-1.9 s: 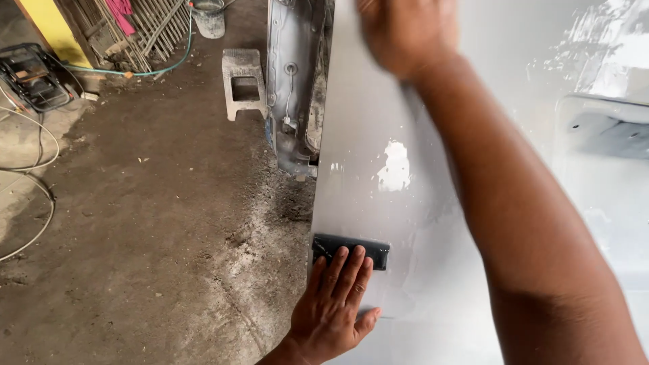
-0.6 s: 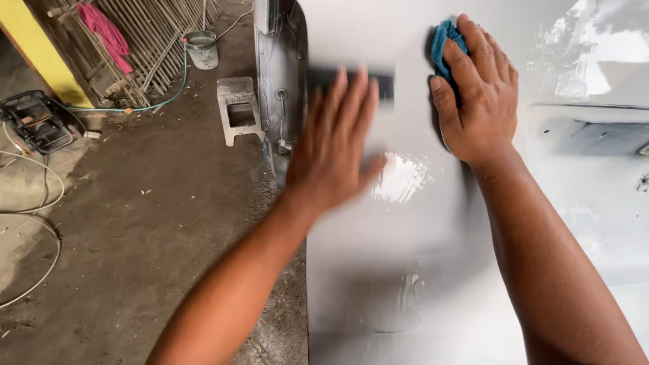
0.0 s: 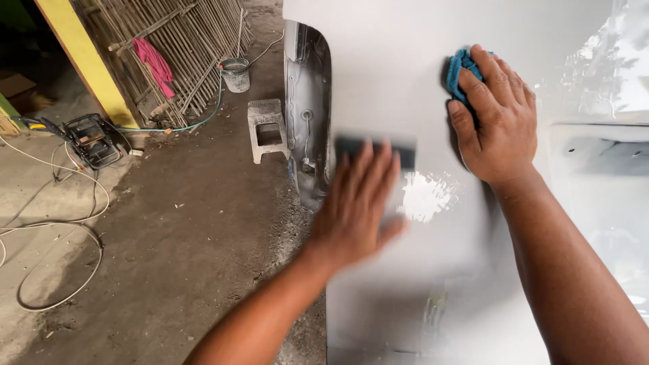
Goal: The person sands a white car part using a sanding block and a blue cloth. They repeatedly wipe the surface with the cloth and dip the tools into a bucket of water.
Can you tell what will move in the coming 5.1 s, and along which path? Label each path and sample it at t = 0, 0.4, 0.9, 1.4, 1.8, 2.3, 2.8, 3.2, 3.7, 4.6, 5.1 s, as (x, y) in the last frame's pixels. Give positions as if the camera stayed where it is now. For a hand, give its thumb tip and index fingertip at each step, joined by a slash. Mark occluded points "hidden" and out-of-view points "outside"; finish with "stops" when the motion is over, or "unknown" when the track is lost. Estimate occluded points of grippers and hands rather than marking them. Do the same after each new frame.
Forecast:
dark gray sanding block: (375, 153) (359, 45) (388, 141) (366, 282) (361, 217) (341, 272) (372, 266) (329, 252) (321, 226) (311, 228) (358, 241)
blue cloth: (465, 74) (460, 74) (468, 79) (477, 79) (473, 90) (450, 138) (460, 158) (463, 159) (465, 161) (475, 163) (482, 161)
left hand: (407, 219)/(392, 156) (409, 112)/(380, 48) (406, 216)/(401, 154) (390, 343)/(379, 276) (402, 280)/(375, 217) (396, 329)/(366, 275) (432, 317)/(382, 266) (394, 285)/(344, 247) (394, 279)/(343, 223) (395, 288)/(347, 227) (422, 301)/(378, 244)
right hand: (453, 99)/(463, 74) (448, 103)/(456, 74) (458, 105)/(467, 78) (475, 110)/(477, 82) (474, 110)/(477, 81) (447, 170)/(446, 140) (458, 190)/(451, 161) (459, 189)/(454, 161) (462, 193)/(458, 165) (469, 193)/(466, 167) (473, 190)/(471, 163)

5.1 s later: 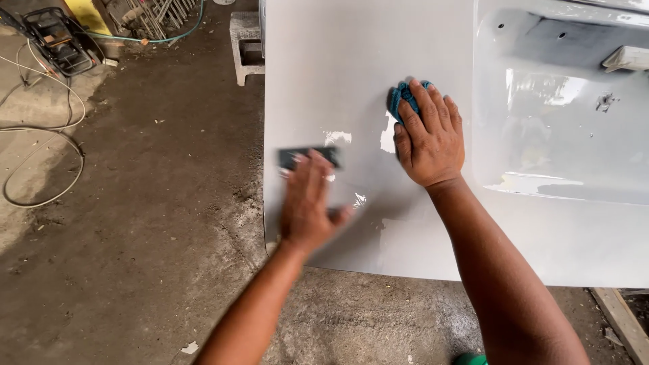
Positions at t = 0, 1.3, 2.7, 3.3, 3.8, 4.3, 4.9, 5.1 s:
dark gray sanding block: (308, 157) (358, 214) (288, 184) (271, 159) (310, 175) (318, 176) (326, 186) (347, 127)
blue cloth: (407, 99) (411, 105) (350, 171) (349, 173) (369, 160) (381, 155) (403, 161) (407, 171)
left hand: (350, 210)/(324, 163) (366, 260)/(366, 218) (318, 215)/(295, 176) (303, 192)/(285, 152) (325, 212)/(317, 167) (339, 220)/(332, 174) (347, 226)/(344, 186) (367, 182)/(362, 138)
right hand: (397, 123)/(399, 100) (402, 128)/(406, 105) (347, 195)/(345, 167) (346, 198)/(341, 176) (351, 185)/(361, 161) (364, 177)/(379, 151) (396, 184)/(400, 159) (400, 191)/(405, 168)

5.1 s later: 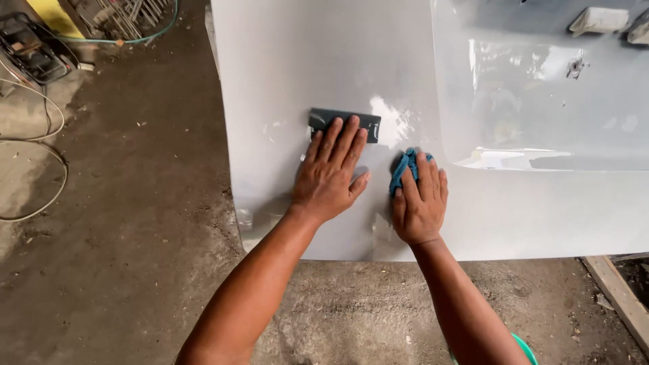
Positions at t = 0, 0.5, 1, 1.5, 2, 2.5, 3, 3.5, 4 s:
dark gray sanding block: (345, 126) (373, 130) (395, 137) (395, 110) (268, 141) (250, 152) (336, 180) (243, 168) (254, 179)
blue cloth: (408, 169) (416, 178) (423, 179) (425, 175) (425, 179) (425, 181) (427, 182) (338, 148) (381, 183)
left hand: (367, 182)/(360, 137) (397, 183)/(391, 138) (405, 184)/(410, 145) (411, 163)/(412, 123) (315, 178)/(288, 145) (306, 186)/(272, 153) (359, 226)/(338, 181) (276, 198)/(256, 167) (292, 214)/(276, 180)
right hand: (400, 190)/(405, 166) (410, 198)/(412, 174) (414, 198)/(421, 175) (411, 199)/(428, 170) (406, 200)/(421, 174) (406, 200)/(422, 174) (407, 201)/(425, 175) (323, 185)/(328, 148) (373, 206)/(374, 186)

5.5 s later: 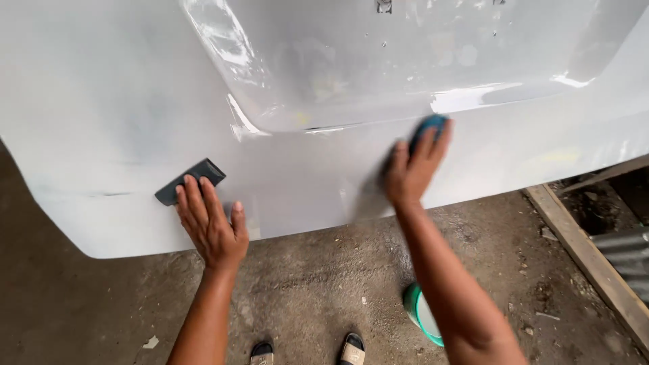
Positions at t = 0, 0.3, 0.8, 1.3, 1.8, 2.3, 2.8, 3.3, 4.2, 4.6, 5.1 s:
dark gray sanding block: (190, 181) (170, 201) (347, 172) (306, 167) (298, 151) (296, 81) (314, 70) (382, 120) (377, 96) (392, 100) hidden
blue cloth: (429, 133) (243, 191) (424, 133) (428, 130) (427, 134) (418, 130) (466, 89) (448, 89) (453, 81) (443, 96) (355, 138)
left hand: (240, 206)/(204, 181) (220, 210)/(177, 191) (366, 214)/(354, 174) (327, 206)/(314, 169) (343, 194)/(328, 156) (357, 128)/(321, 86) (368, 106)/(332, 70) (416, 154)/(375, 114) (415, 138)/(382, 95) (408, 141)/(386, 104) (350, 143)/(342, 142)
right hand: (397, 144)/(431, 123) (260, 204)/(234, 185) (411, 144)/(418, 125) (417, 143)/(424, 125) (418, 146)/(423, 127) (410, 147)/(414, 125) (442, 108)/(472, 77) (433, 117)/(448, 81) (446, 103)/(445, 88) (456, 75)/(450, 70) (381, 94)/(370, 90)

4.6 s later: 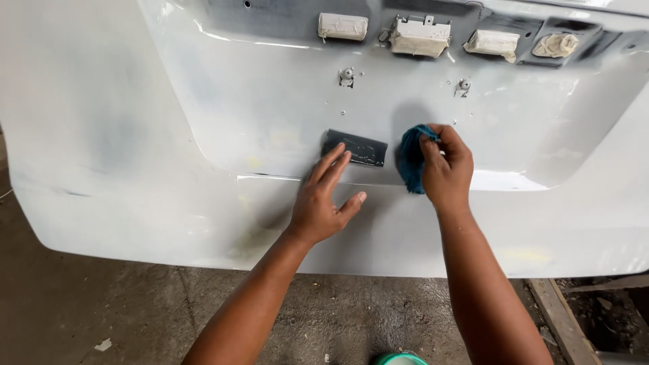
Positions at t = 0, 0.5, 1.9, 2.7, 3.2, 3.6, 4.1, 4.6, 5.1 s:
dark gray sanding block: (355, 149) hidden (370, 150) (474, 127) (480, 131) (477, 126) (508, 137) (527, 137) (521, 137)
blue cloth: (415, 157) (309, 179) (330, 128) (378, 137) (388, 133) (386, 135) (378, 127) (372, 130) (381, 136)
left hand: (365, 195)/(348, 152) (306, 183)/(303, 180) (341, 160)/(332, 116) (383, 173)/(380, 126) (392, 169)/(390, 123) (391, 169)/(389, 126) (383, 164)/(379, 122) (387, 164)/(378, 121) (394, 176)/(383, 131)
right hand: (431, 138)/(426, 131) (337, 141)/(329, 135) (355, 177)/(375, 144) (436, 144)/(467, 120) (430, 146)/(458, 115) (432, 145)/(456, 112) (454, 150)/(481, 119) (458, 156)/(482, 124) (457, 158)/(488, 126)

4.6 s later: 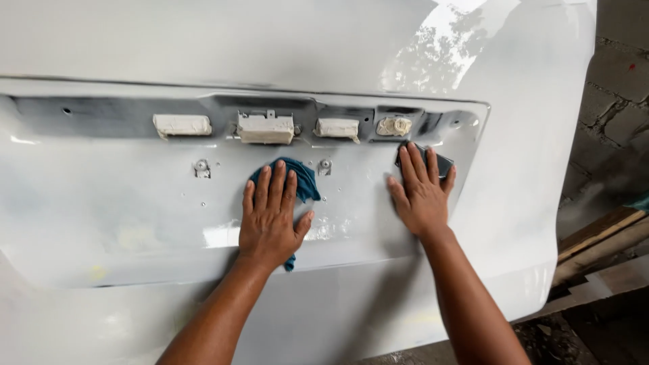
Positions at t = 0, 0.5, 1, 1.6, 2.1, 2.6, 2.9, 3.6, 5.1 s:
dark gray sanding block: (425, 162) (421, 163) (378, 224) (318, 337) outside outside outside outside outside
blue cloth: (288, 181) (298, 186) (226, 246) (221, 334) outside outside outside outside outside
left hand: (311, 212)/(291, 171) (320, 223)/(299, 180) (225, 271)/(218, 238) (208, 351)/(214, 328) outside outside outside outside outside
right hand: (375, 190)/(387, 157) (374, 192)/(392, 157) (347, 252)/(353, 221) (320, 344)/(318, 329) outside outside outside outside outside

